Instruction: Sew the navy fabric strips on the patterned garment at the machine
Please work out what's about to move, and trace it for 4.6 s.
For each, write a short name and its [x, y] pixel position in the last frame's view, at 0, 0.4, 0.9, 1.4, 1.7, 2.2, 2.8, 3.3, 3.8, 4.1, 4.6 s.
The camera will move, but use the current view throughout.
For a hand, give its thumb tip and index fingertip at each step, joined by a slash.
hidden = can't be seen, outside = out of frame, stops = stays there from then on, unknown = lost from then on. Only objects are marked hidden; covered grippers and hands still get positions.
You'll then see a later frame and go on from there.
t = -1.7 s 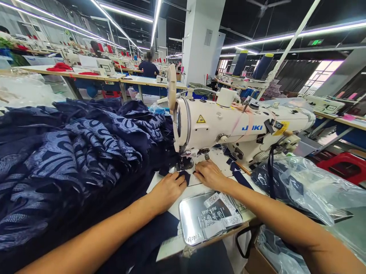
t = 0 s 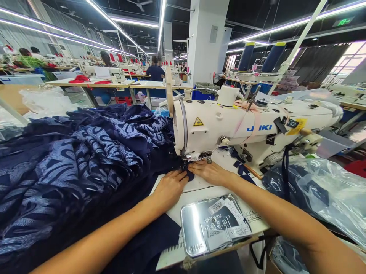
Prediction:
navy patterned garment: [164, 163] [166, 162] [165, 161] [165, 157] [165, 158] [165, 158] [164, 160] [164, 159] [164, 157] [163, 154] [160, 151]
small navy fabric strip: [189, 172] [189, 171] [189, 169] [185, 167] [186, 166] [186, 166] [186, 167] [186, 167] [186, 166] [184, 165] [176, 160]
left hand: [181, 185]/[188, 180] [180, 183]/[188, 177] [183, 180]/[189, 174] [171, 174]/[180, 174] [181, 179]/[187, 174] [174, 178]/[187, 174] [172, 182]/[185, 176] [173, 179]/[185, 175] [171, 177]/[185, 173] [169, 172]/[183, 169] [176, 169]/[176, 170]
right hand: [197, 172]/[187, 170] [198, 170]/[187, 168] [199, 167]/[188, 165] [192, 174]/[188, 172] [193, 174]/[187, 174] [193, 176]/[188, 175] [192, 177]/[187, 176] [192, 176]/[188, 176] [191, 177]/[187, 174] [192, 176]/[186, 170] [189, 159]/[186, 162]

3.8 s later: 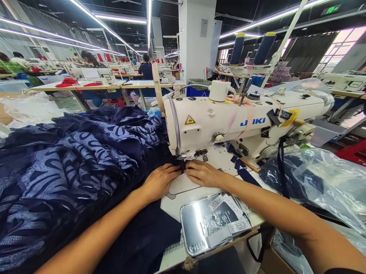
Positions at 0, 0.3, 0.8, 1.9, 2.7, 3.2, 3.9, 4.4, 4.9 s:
navy patterned garment: [160, 158] [158, 155] [155, 152] [156, 151] [150, 161] [150, 161] [142, 158] [151, 139] [152, 148]
navy patterned garment: hidden hidden hidden hidden [131, 252] outside [126, 242] [158, 195] [173, 216]
small navy fabric strip: [182, 165] [181, 165] [172, 161] hidden hidden hidden hidden hidden hidden
left hand: [168, 178]/[182, 173] [166, 173]/[180, 169] [172, 169]/[173, 170] [170, 165]/[178, 162] [145, 199]/[159, 189] [121, 230]/[139, 215] outside [165, 187]/[179, 183] [174, 189]/[178, 181]
right hand: [188, 176]/[184, 173] [189, 176]/[183, 169] [185, 158]/[183, 161] [186, 165]/[186, 166] [188, 164]/[189, 166] [189, 165]/[186, 163] [140, 166]/[142, 169] [147, 153]/[148, 155] [230, 161]/[229, 163]

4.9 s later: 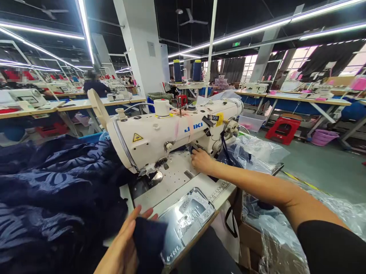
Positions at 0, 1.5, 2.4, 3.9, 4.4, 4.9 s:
navy patterned garment: [143, 240] [128, 225] [114, 227] [114, 216] [116, 211] [117, 209]
small navy fabric strip: [193, 149] [170, 175] [158, 191] [154, 195] [155, 189] [156, 187]
left hand: [136, 210]/[145, 201] [158, 208]/[157, 216] [148, 218]/[160, 202] [150, 217]/[155, 209] [152, 203]/[156, 200] [151, 200]/[156, 196]
right hand: [194, 164]/[194, 166] [177, 176]/[169, 178] [162, 187]/[163, 185] [161, 194]/[158, 196] [163, 185]/[154, 186] [164, 182]/[153, 183]

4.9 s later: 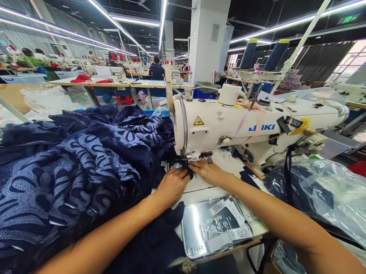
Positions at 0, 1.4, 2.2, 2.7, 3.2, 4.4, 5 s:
navy patterned garment: [156, 175] [156, 170] [158, 164] [156, 161] [157, 153] [157, 154] [156, 160]
small navy fabric strip: [189, 171] [185, 167] [186, 165] [184, 164] [177, 161] hidden hidden
left hand: [183, 181]/[188, 179] [173, 182]/[186, 175] [172, 180]/[185, 174] [171, 172]/[185, 170] [177, 170]/[177, 169] [171, 163]/[180, 161] [173, 169]/[181, 165]
right hand: [198, 170]/[188, 166] [192, 176]/[187, 177] [191, 177]/[188, 176] [191, 176]/[186, 170] unknown

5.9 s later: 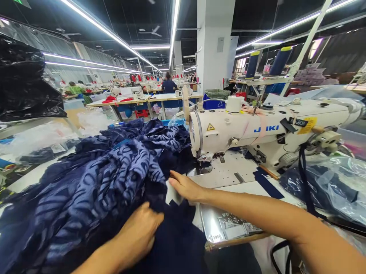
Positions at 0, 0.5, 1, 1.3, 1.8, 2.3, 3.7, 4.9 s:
navy patterned garment: [169, 164] [173, 154] [178, 145] [178, 145] [178, 145] [178, 145] hidden hidden
navy patterned garment: [163, 225] [174, 207] [183, 192] [187, 184] [181, 182] [184, 177] [178, 176] [179, 171]
small navy fabric strip: hidden hidden [248, 149] [243, 149] [219, 162] [218, 169] [204, 168] [206, 171]

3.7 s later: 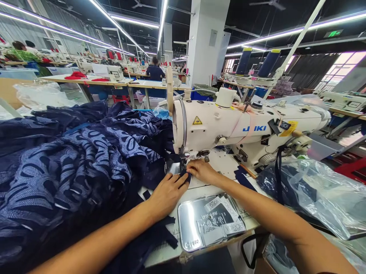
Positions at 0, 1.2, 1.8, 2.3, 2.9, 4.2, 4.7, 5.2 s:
navy patterned garment: [154, 177] [157, 170] [156, 170] [156, 162] [155, 164] [155, 161] [155, 155] [156, 153]
small navy fabric strip: [185, 167] [187, 170] [187, 170] [181, 168] [182, 166] [182, 163] [179, 159] hidden
left hand: [181, 189]/[188, 185] [182, 182]/[188, 179] [182, 178]/[187, 176] [171, 176]/[177, 179] [173, 177]/[184, 173] [169, 175]/[182, 171] [169, 168]/[180, 165] [168, 167]/[175, 161]
right hand: [187, 170]/[188, 173] [193, 170]/[185, 167] [195, 169]/[185, 164] [190, 173]/[185, 170] [191, 175]/[185, 176] [187, 178]/[185, 174] [188, 160]/[184, 162] unknown

